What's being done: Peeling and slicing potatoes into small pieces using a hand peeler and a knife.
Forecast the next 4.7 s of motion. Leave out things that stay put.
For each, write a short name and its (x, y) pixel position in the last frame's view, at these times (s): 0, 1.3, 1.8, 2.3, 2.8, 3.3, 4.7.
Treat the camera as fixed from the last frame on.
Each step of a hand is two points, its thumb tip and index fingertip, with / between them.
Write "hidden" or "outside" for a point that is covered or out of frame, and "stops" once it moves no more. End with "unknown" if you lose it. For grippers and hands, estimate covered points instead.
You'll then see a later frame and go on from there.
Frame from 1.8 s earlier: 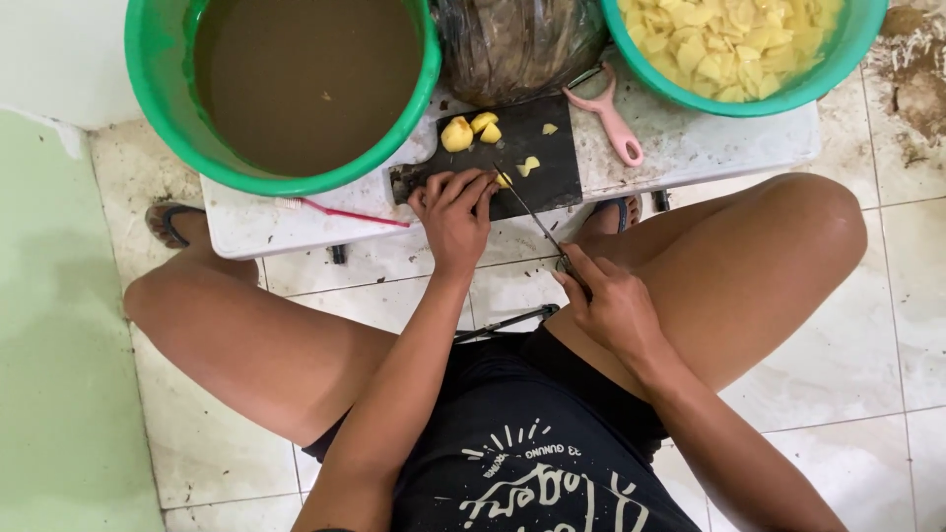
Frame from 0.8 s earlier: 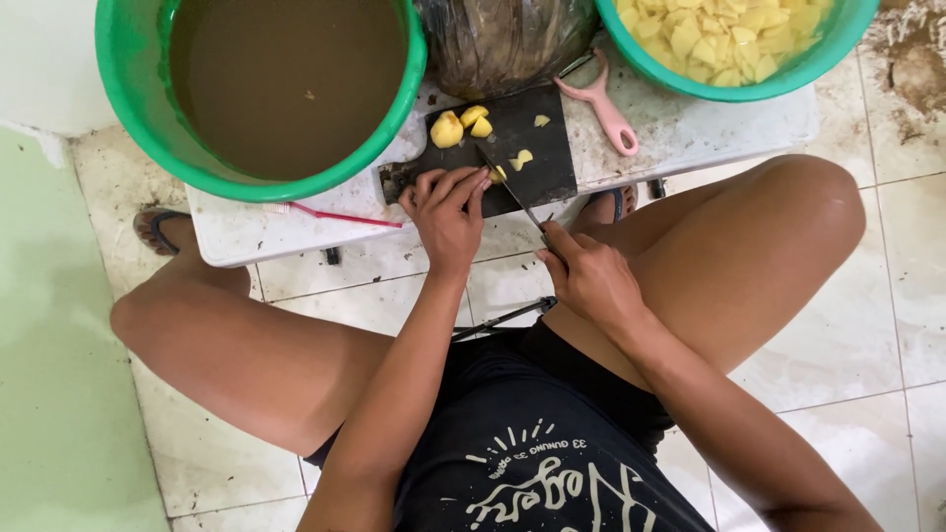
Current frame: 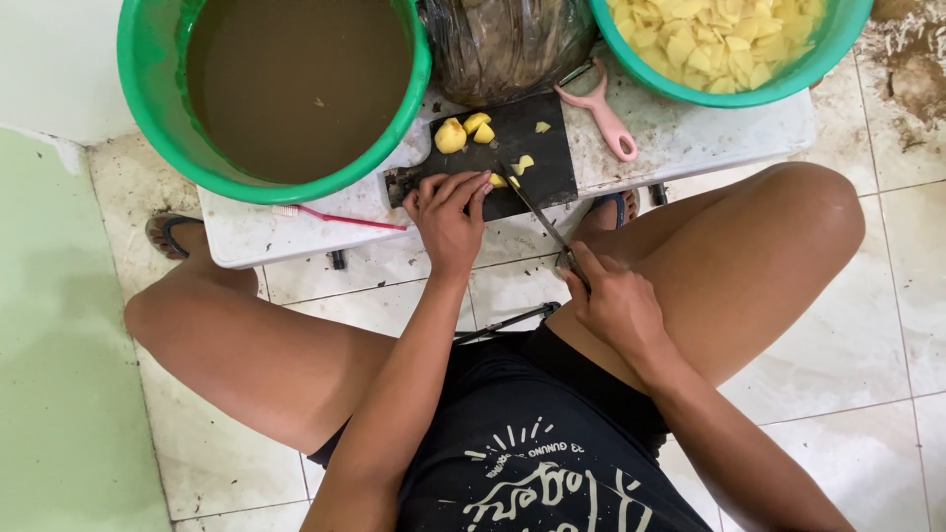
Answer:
thin potato slice: hidden hidden hidden hidden (506, 177) (530, 199) (533, 196)
right hand: (565, 274)/(573, 243) (554, 278)/(561, 250) (557, 278)/(565, 249) (558, 275)/(561, 248) (554, 268)/(558, 241) (577, 282)/(582, 253) (552, 290)/(560, 267)

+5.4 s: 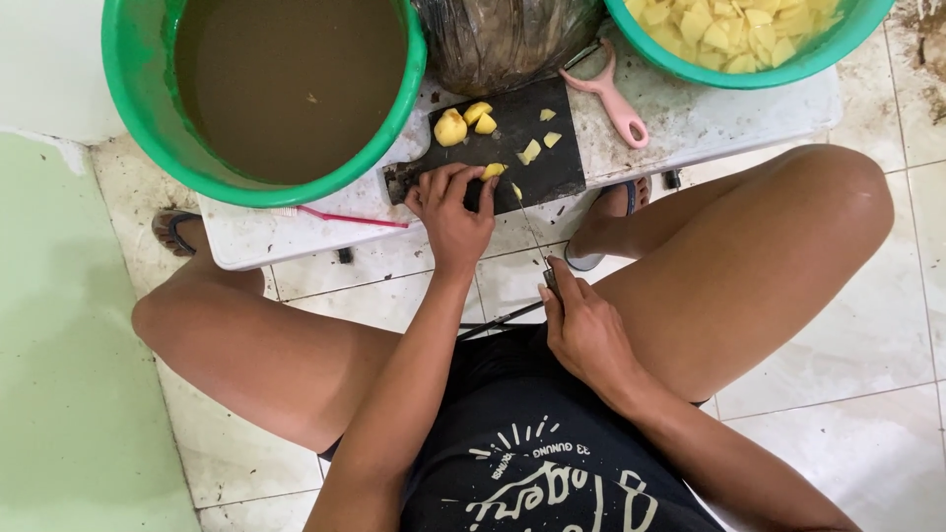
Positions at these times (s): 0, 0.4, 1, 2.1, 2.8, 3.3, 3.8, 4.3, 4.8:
kitchen knife: (535, 241) (532, 239) (542, 240) (544, 235) (612, 203) (677, 289) (669, 253) (587, 216) (582, 206)
peeled potato chunk: (494, 170) (492, 170) (491, 172) (504, 189) (504, 189) (504, 189) (504, 188) (503, 187) (512, 172)
thin potato slice: (516, 191) (513, 189) (520, 195) (521, 186) hidden hidden hidden hidden (552, 158)
left hand: (489, 174)/(483, 174) (487, 176)/(484, 172) (492, 175)/(484, 169) (481, 168)/(482, 168) (457, 274)/(456, 278) (468, 302)/(463, 316) (536, 292)/(527, 295) (523, 192)/(506, 173) (541, 203)/(540, 192)
right hand: (542, 290)/(547, 258) (538, 287)/(546, 257) (556, 294)/(565, 265) (557, 283)/(562, 255) (615, 277)/(607, 253) (640, 362)/(637, 329) (638, 330)/(632, 303) (590, 275)/(596, 256) (593, 262)/(608, 232)

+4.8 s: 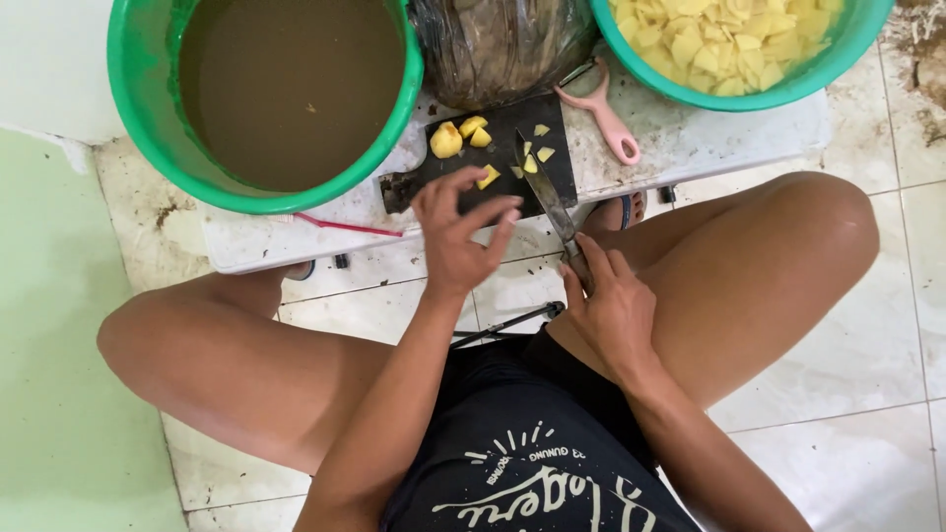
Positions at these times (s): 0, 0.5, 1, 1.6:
kitchen knife: (556, 211) (585, 235) (555, 227) (540, 228)
left hand: (515, 206)/(513, 196) (548, 188)/(537, 170) (487, 186)/(480, 170) (478, 193)/(480, 175)
right hand: (566, 266)/(581, 237) (614, 298)/(623, 264) (571, 285)/(578, 260) (557, 279)/(566, 257)

